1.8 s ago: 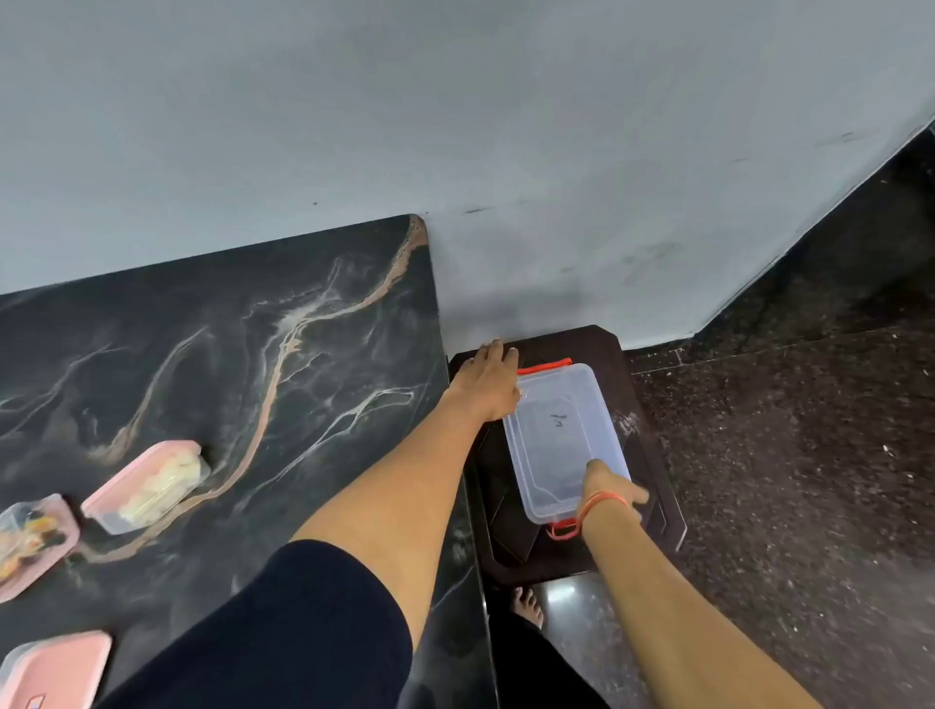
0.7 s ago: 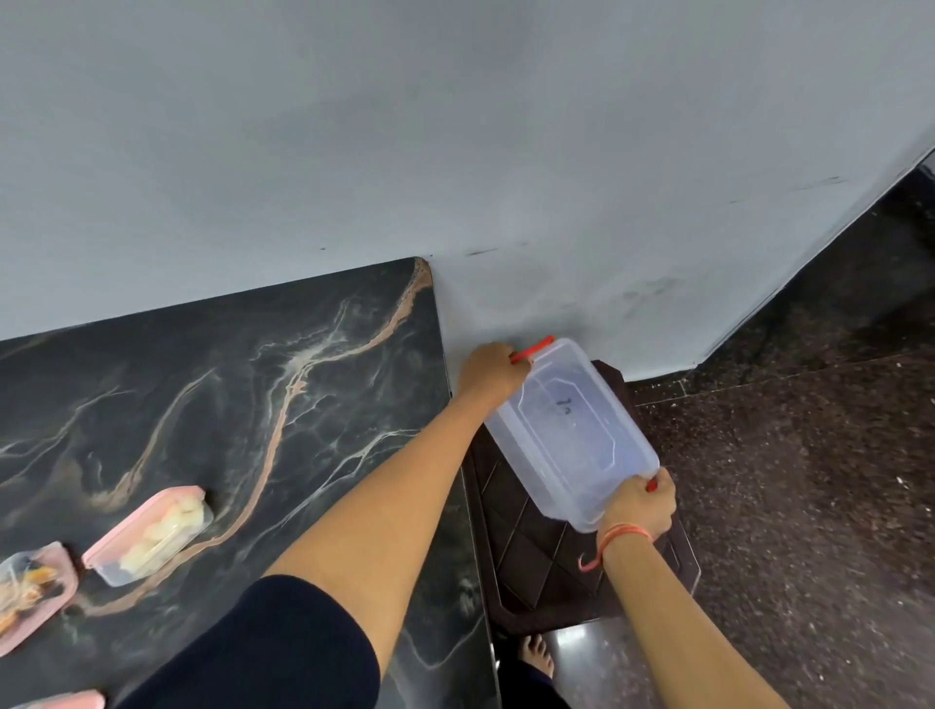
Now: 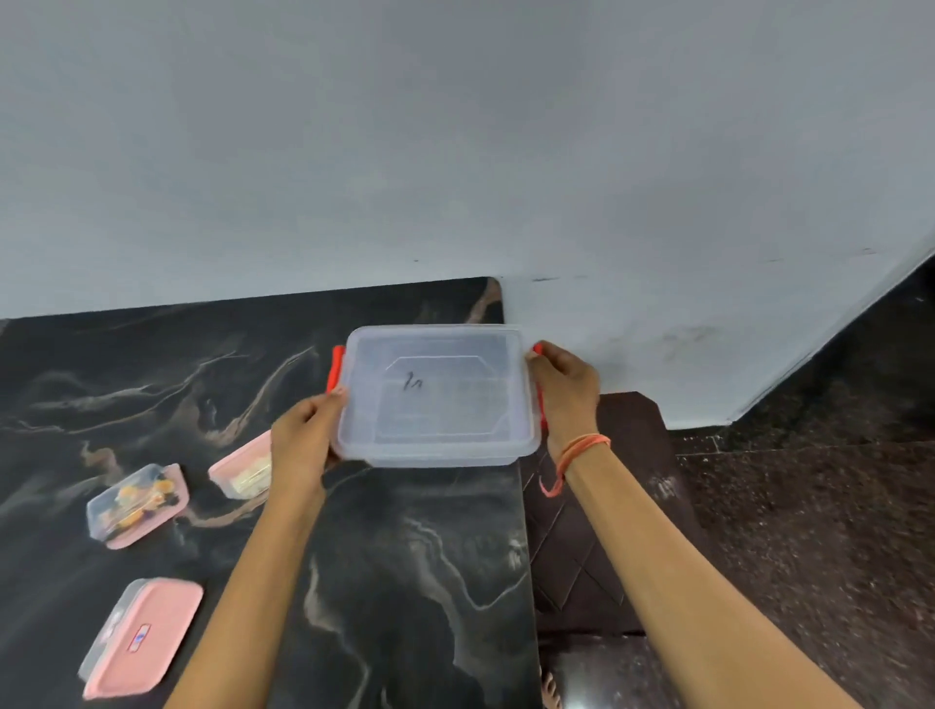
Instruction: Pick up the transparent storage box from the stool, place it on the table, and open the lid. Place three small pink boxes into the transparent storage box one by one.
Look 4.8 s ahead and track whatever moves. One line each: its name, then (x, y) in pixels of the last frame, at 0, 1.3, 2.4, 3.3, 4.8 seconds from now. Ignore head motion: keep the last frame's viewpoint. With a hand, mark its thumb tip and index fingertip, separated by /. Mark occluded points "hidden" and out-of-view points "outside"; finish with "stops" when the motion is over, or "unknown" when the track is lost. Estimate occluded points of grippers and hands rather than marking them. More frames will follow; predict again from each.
transparent storage box with red handles: (437, 401) (314, 483) (313, 466) (275, 484) (275, 484)
transparent storage box lid: (437, 392) (333, 460) (330, 452) (303, 492) (322, 616)
small pink box with sticker label: (140, 636) (140, 636) (140, 636) (140, 636) (156, 648)
left hand: (342, 392)/(348, 401) (232, 495)/(240, 500) (232, 474)/(234, 476) (206, 509)/(237, 543) (137, 658)/(163, 623)
right hand: (530, 357)/(519, 351) (445, 405)/(422, 430) (405, 393)/(415, 388) (411, 420)/(393, 409) (156, 674)/(168, 627)

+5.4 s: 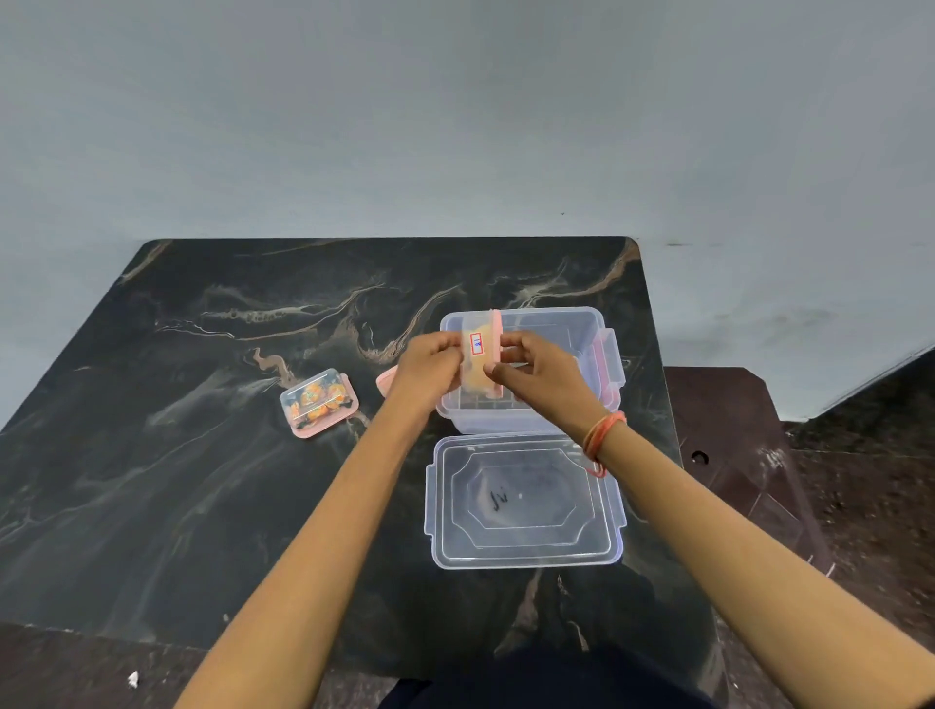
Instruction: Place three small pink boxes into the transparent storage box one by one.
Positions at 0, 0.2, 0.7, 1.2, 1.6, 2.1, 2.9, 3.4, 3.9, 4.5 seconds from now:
small pink box with sticker label: (481, 354) (488, 371) (471, 366) (461, 376) (477, 380) stops
small pink box with pale food: (389, 382) (389, 382) (389, 382) (389, 382) (406, 377) (405, 393) (466, 356) (521, 363) (520, 369) (511, 372)
left hand: (451, 353)/(478, 343) (473, 375)/(482, 368) (473, 373)/(473, 365) (414, 393)/(419, 363) (375, 385)/(380, 354) (399, 416)/(392, 389) (435, 370)/(430, 328) (507, 341)/(494, 310) (512, 361)/(499, 320) (477, 353)/(490, 336)
right hand: (483, 361)/(493, 343) (486, 378)/(496, 364) (475, 387)/(480, 375) (469, 385)/(479, 368) (429, 424)/(421, 413) (413, 439)/(412, 414) (463, 379)/(502, 343) (528, 365)/(536, 356) (530, 365)/(533, 374) (516, 358)/(526, 346)

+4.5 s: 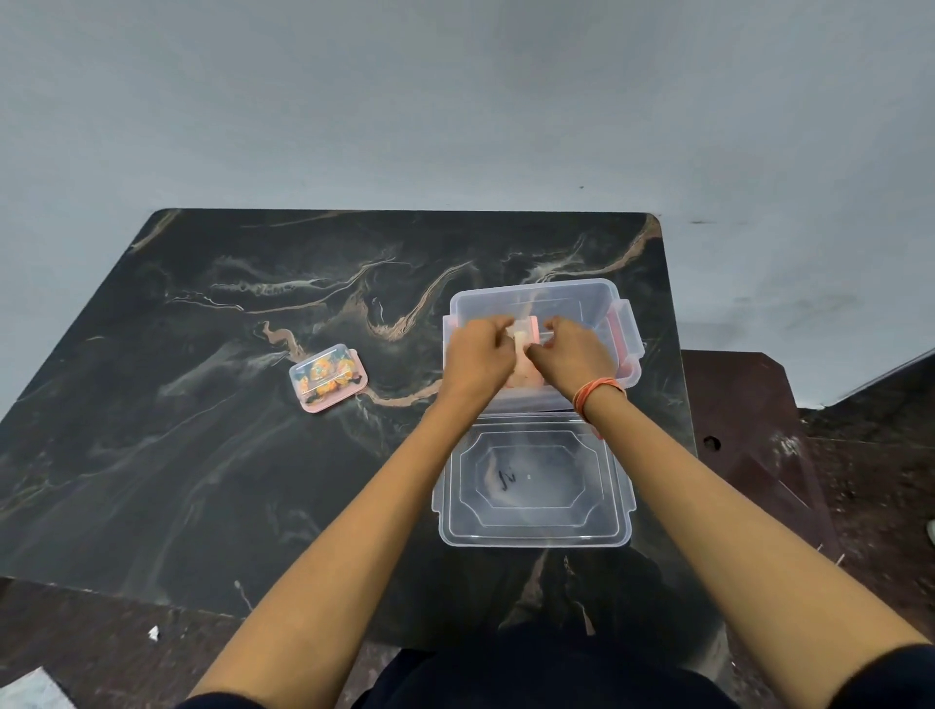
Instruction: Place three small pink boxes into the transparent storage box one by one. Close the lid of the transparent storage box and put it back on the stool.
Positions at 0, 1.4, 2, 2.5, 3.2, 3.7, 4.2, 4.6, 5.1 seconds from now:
transparent storage box lid: (533, 479) (533, 479) (533, 479) (533, 479) (505, 476) (538, 361) (536, 331) stops
small pink box with orange and dark snacks: (327, 377) (458, 310) (567, 338) (557, 345) stops
left hand: (489, 332)/(502, 315) (437, 333)/(438, 314) (552, 339)/(560, 343) (495, 353)/(513, 337) (375, 438)/(391, 455) (404, 332)/(434, 339) (465, 322)/(459, 300) (462, 325)/(441, 309) (472, 349)/(458, 354)
right hand: (529, 337)/(539, 326) (492, 309)/(499, 278) (575, 331)/(576, 322) (591, 360)/(584, 339) (610, 409)/(598, 455) (653, 306)/(643, 307) (618, 317)/(621, 286) (612, 325)/(618, 291) (607, 325)/(649, 322)

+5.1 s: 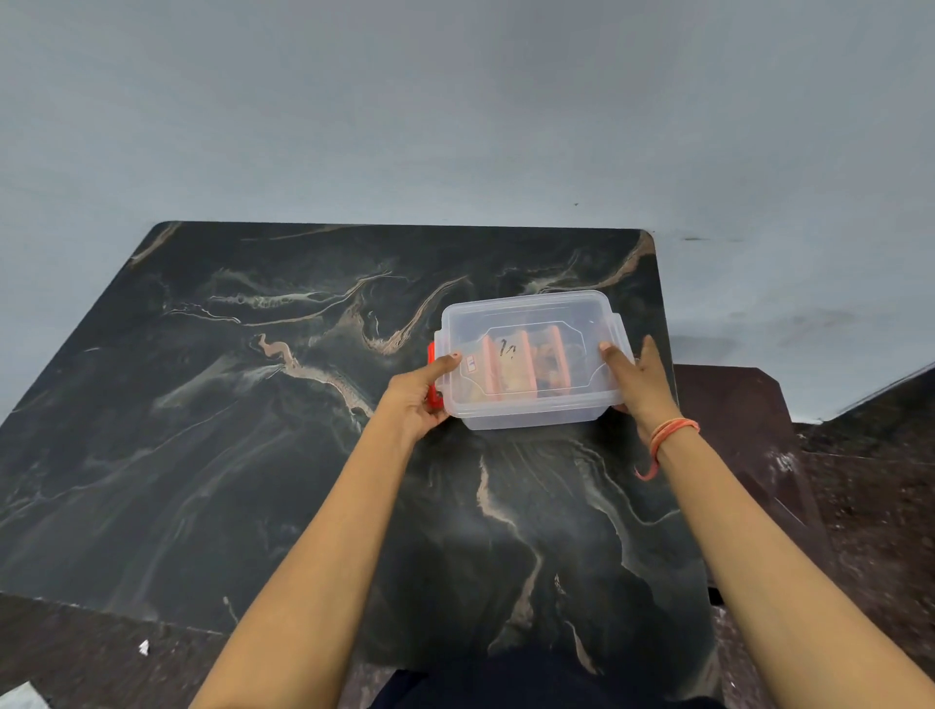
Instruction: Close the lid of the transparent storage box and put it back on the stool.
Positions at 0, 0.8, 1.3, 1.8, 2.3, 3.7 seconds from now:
transparent storage box with red handles: (529, 364) (526, 358) (592, 359) (733, 355) (825, 343) (746, 424)
transparent storage box lid: (529, 349) (525, 345) (578, 351) (683, 354) (754, 350) (713, 443)
left hand: (464, 364)/(451, 369) (448, 344)/(450, 347) (508, 358)/(486, 329) (614, 357)/(583, 330) (699, 347)/(657, 319) (684, 444)/(656, 425)
right hand: (599, 342)/(641, 338) (603, 331)/(617, 312) (670, 333)/(680, 317) (790, 331)/(799, 311) (866, 335)/(872, 319) (785, 455)/(785, 429)

